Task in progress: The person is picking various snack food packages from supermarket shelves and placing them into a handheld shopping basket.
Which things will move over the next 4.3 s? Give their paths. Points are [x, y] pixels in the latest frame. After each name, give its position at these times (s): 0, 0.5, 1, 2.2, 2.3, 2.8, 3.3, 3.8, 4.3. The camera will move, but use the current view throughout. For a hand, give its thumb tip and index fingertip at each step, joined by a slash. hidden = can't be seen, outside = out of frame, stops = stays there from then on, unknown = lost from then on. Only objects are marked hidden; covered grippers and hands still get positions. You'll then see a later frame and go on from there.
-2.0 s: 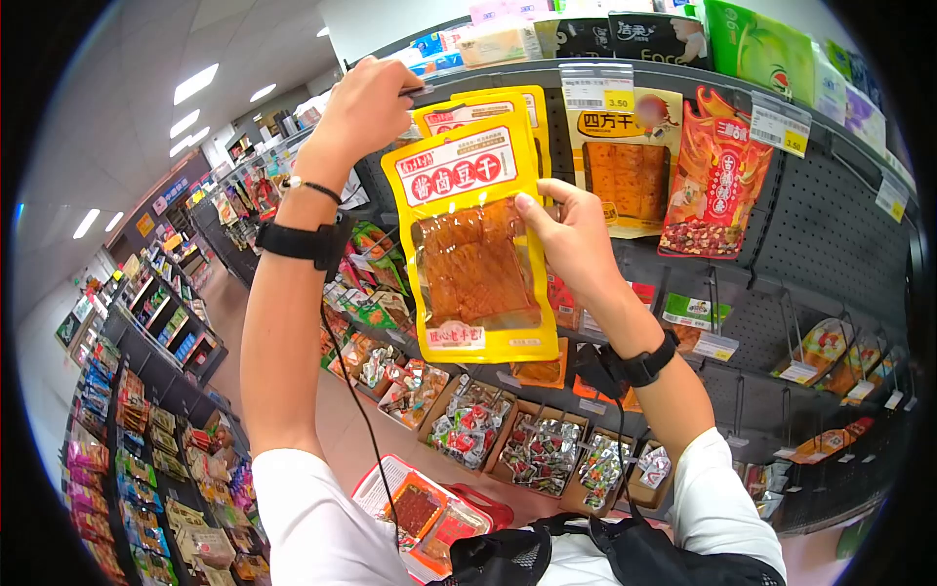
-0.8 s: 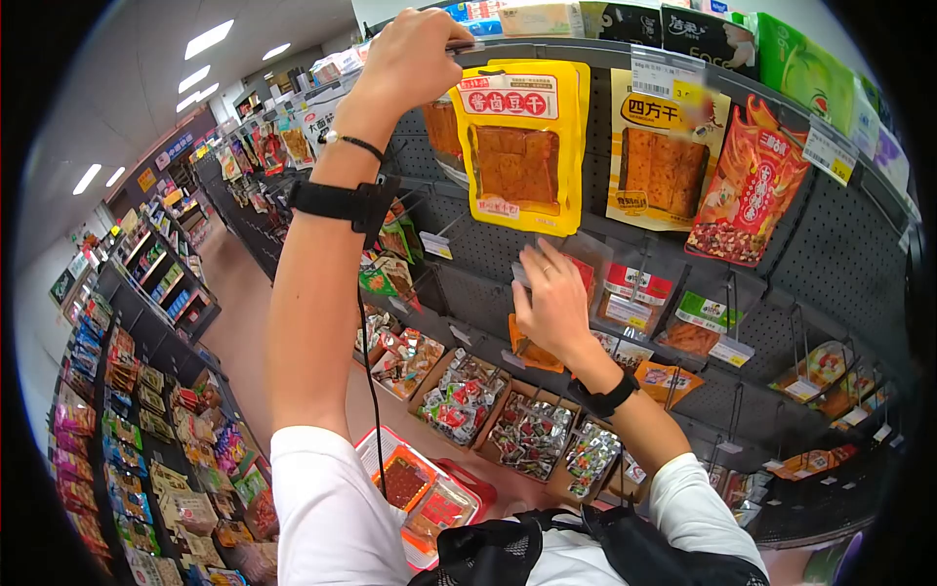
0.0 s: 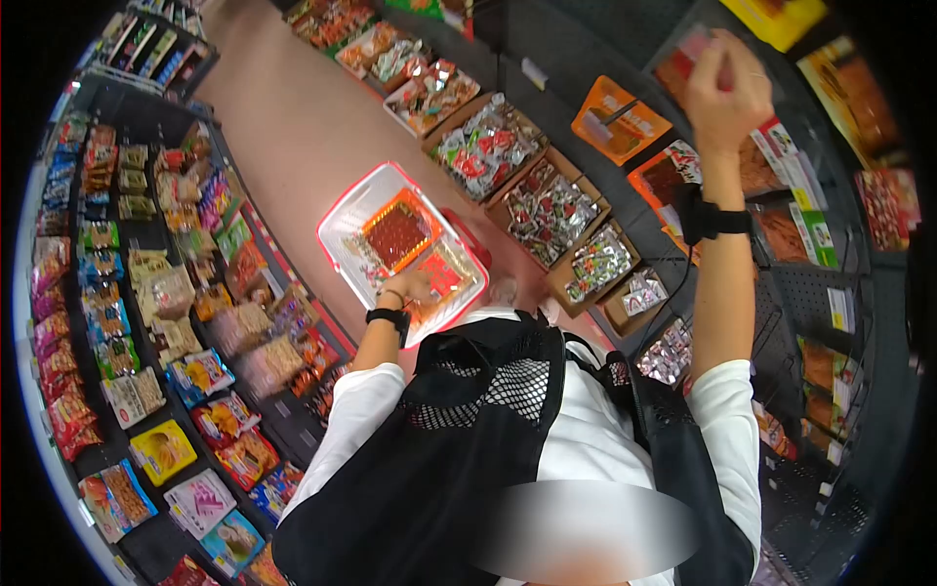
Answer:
clear snack packet with red label: [435, 278] [435, 264] [430, 255] [404, 242] [417, 212] [570, 162] [688, 132] [694, 127] [692, 110]
left hand: [431, 295]/[432, 279] [433, 295]/[425, 280] [424, 278]/[413, 260] [384, 260]/[373, 256] [398, 237]/[385, 234] [479, 181]/[460, 178] [596, 120]/[583, 112] [599, 109]/[585, 104] [614, 94]/[604, 95]
right hand: [718, 37]/[716, 27] [763, 55]/[767, 54] [759, 41]/[761, 42] [728, 34]/[728, 27] [749, 38]/[749, 30] [685, 198]/[695, 173] [711, 315]/[728, 297] [687, 291]/[713, 269] [690, 287]/[712, 268]

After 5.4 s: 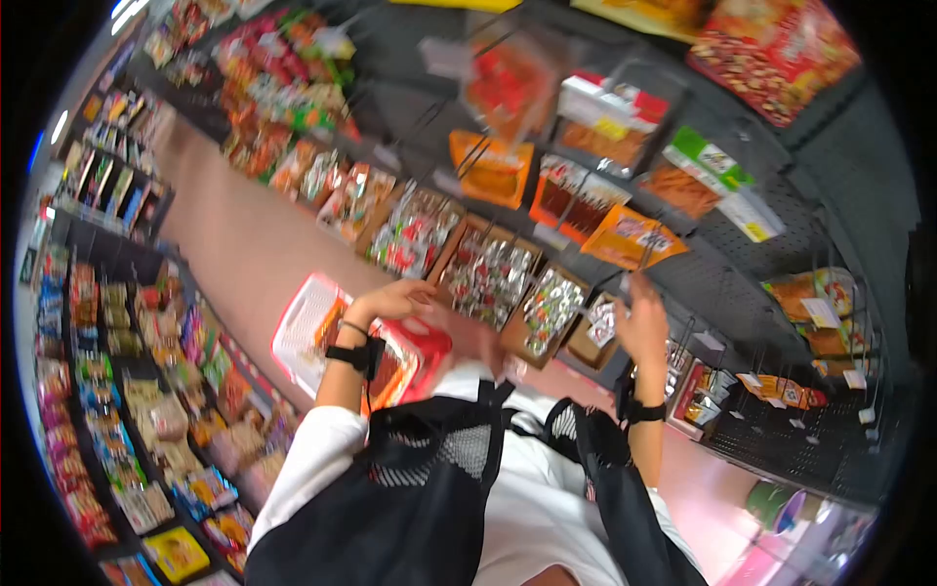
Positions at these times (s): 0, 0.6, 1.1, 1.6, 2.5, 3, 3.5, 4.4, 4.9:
orange and white packet of dark spicy strips: [310, 331] [310, 331] [310, 331] [320, 335] [311, 327] [336, 269] [486, 258] [570, 275] [570, 268]
left hand: [435, 300]/[440, 284] [380, 399]/[375, 397] [386, 398]/[375, 388] [349, 375]/[352, 377] [342, 355]/[343, 354] [326, 301]/[330, 297] [396, 271]/[415, 260] [501, 237]/[505, 241] [527, 249]/[541, 210]
right hand: [612, 309]/[624, 283] [644, 302]/[658, 279] [649, 294]/[668, 282] [663, 298]/[682, 282] [653, 287]/[671, 278] [624, 280]/[641, 277] [542, 303]/[563, 255] [611, 278]/[585, 292] [591, 277]/[586, 301]

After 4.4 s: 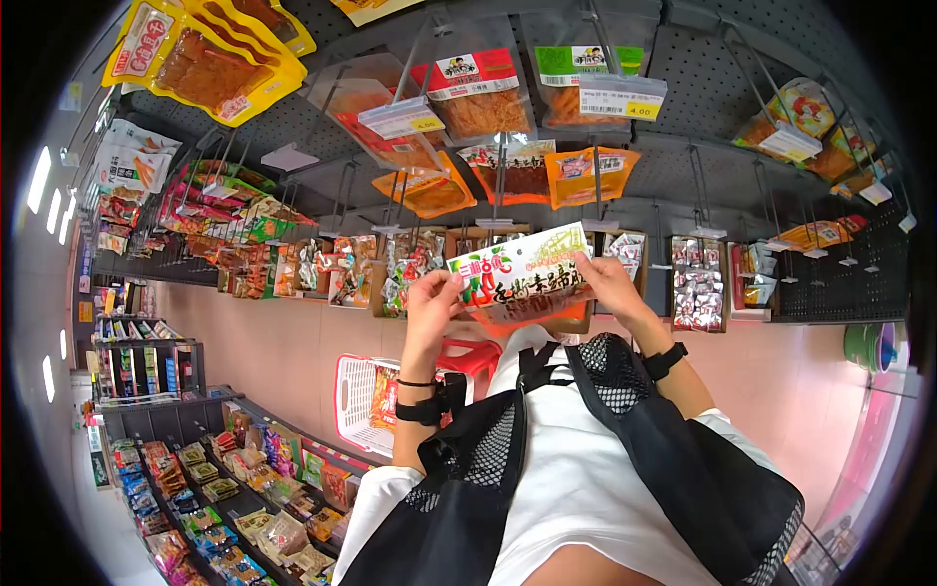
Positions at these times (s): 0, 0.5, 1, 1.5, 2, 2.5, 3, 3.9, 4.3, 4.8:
orange and white packet of dark spicy strips: [524, 281] [542, 256] [519, 239] [516, 225] [511, 212] stops
left hand: [455, 274]/[461, 276] [489, 266]/[481, 224] [493, 281]/[484, 224] [492, 285]/[485, 226] [492, 283]/[486, 229] [468, 317]/[462, 281] [461, 442]/[460, 440] [440, 402]/[429, 397] [436, 403]/[430, 401] [439, 408]/[432, 412]
right hand: [577, 250]/[563, 274] [570, 249]/[580, 272] [548, 231]/[549, 258] [551, 217]/[552, 246] [560, 228]/[564, 225] [538, 305]/[536, 301] [525, 267]/[524, 228] [522, 267]/[530, 223] [510, 259]/[519, 220] [504, 255]/[503, 219]

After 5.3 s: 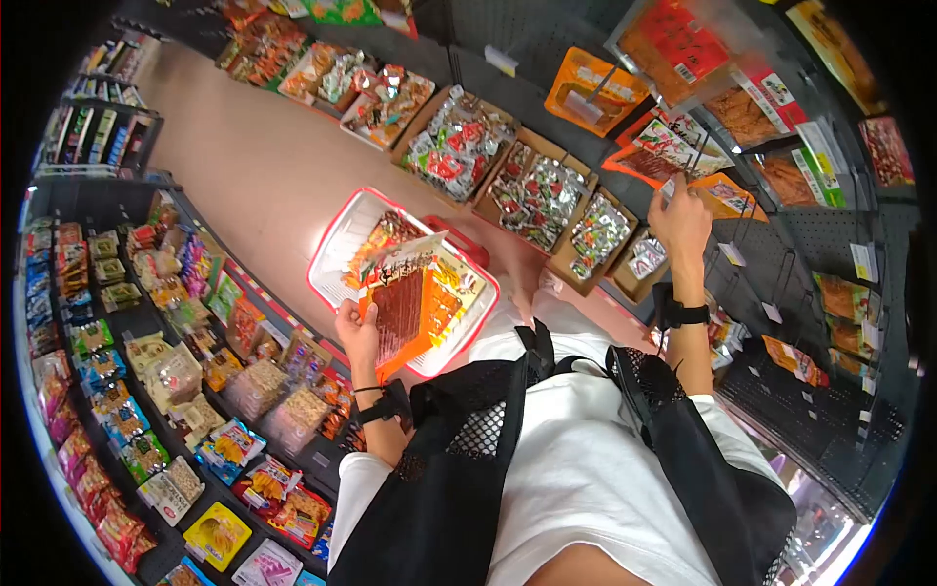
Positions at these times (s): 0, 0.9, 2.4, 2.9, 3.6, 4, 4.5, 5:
orange and white packet of dark spicy strips: [403, 300] [711, 262] [659, 151] [651, 165] stops
left hand: [374, 302]/[367, 308] [660, 190]/[682, 163] [646, 208]/[678, 179] [649, 219]/[682, 179] [434, 333]/[426, 328] [451, 300]/[444, 294] [439, 297]/[418, 275] [503, 244]/[488, 222]
right hand: [662, 188]/[686, 168] [693, 288]/[686, 292] [669, 179]/[672, 169] [656, 233]/[648, 227] [667, 222]/[681, 195] [684, 203]/[691, 184] [670, 205]/[676, 188] [658, 195]/[665, 179]

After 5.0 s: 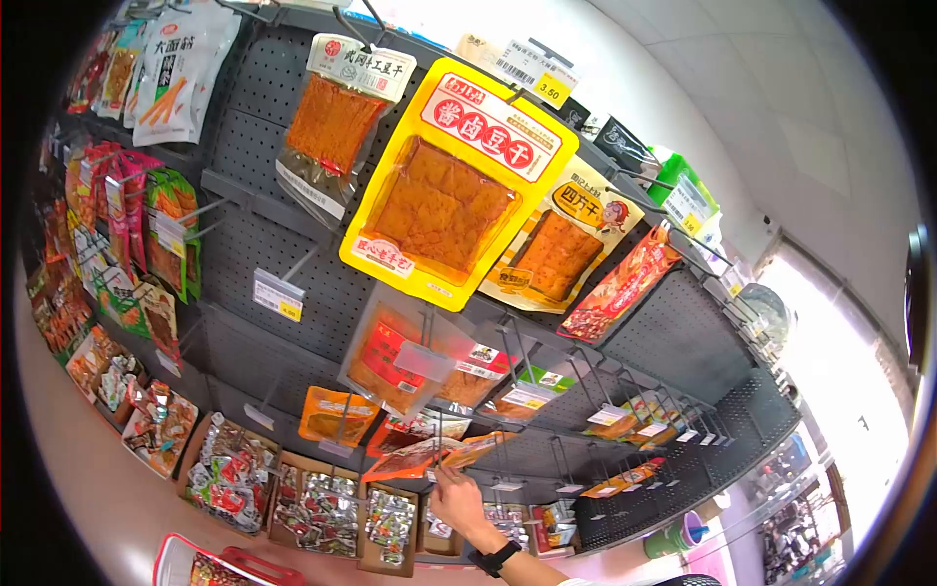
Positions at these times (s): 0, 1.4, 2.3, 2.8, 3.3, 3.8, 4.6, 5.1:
pale yellow square tofu packet with cartoon: hidden [419, 514] [664, 316] [640, 290] [618, 286] [572, 269] stops
left hand: [318, 566]/[293, 549] [359, 541]/[343, 515] [691, 169]/[717, 160] [691, 164]/[712, 161] [692, 167]/[713, 164] [685, 180]/[703, 168] outside outside
right hand: [439, 484]/[439, 468] [486, 561]/[459, 546] [653, 383]/[642, 380] [652, 356]/[642, 341] [652, 347]/[640, 327] [606, 364]/[625, 338] [523, 423]/[532, 395] [571, 359]/[574, 348]

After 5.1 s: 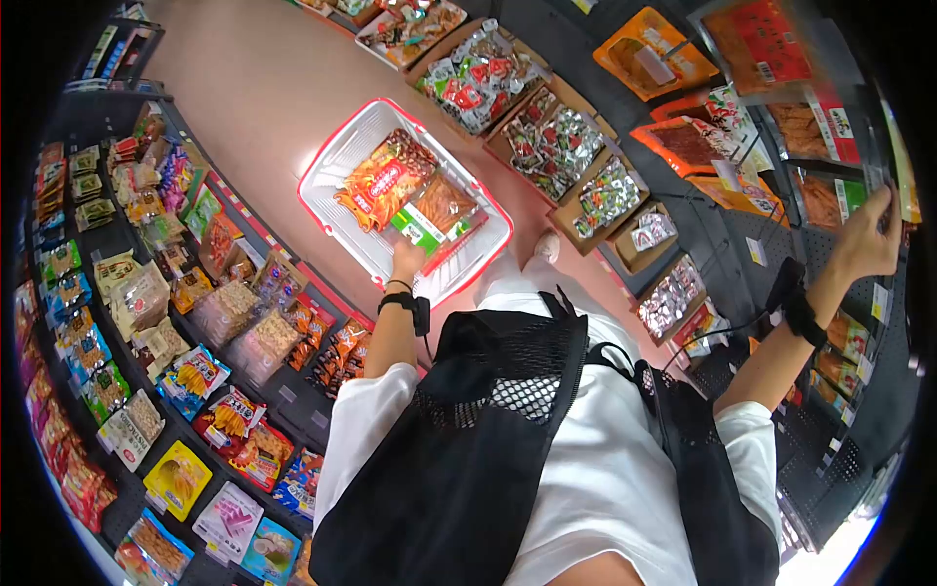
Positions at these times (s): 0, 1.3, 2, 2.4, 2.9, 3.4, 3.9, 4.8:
clear snack packet with green label: [433, 215] [503, 145] hidden [804, 295] [809, 310] [827, 270] [834, 253] [839, 213]
left hand: [416, 243]/[414, 237] [414, 204]/[415, 205] [525, 175]/[544, 159] [772, 275]/[771, 265] [887, 263]/[900, 272] [888, 247]/[896, 252] stops
right hand: [884, 184]/[888, 183] [885, 191]/[889, 176] [776, 211]/[794, 178] [758, 291]/[766, 270] [782, 327]/[781, 323] [809, 295]/[807, 291] [828, 283]/[825, 278] [828, 260]/[831, 250]

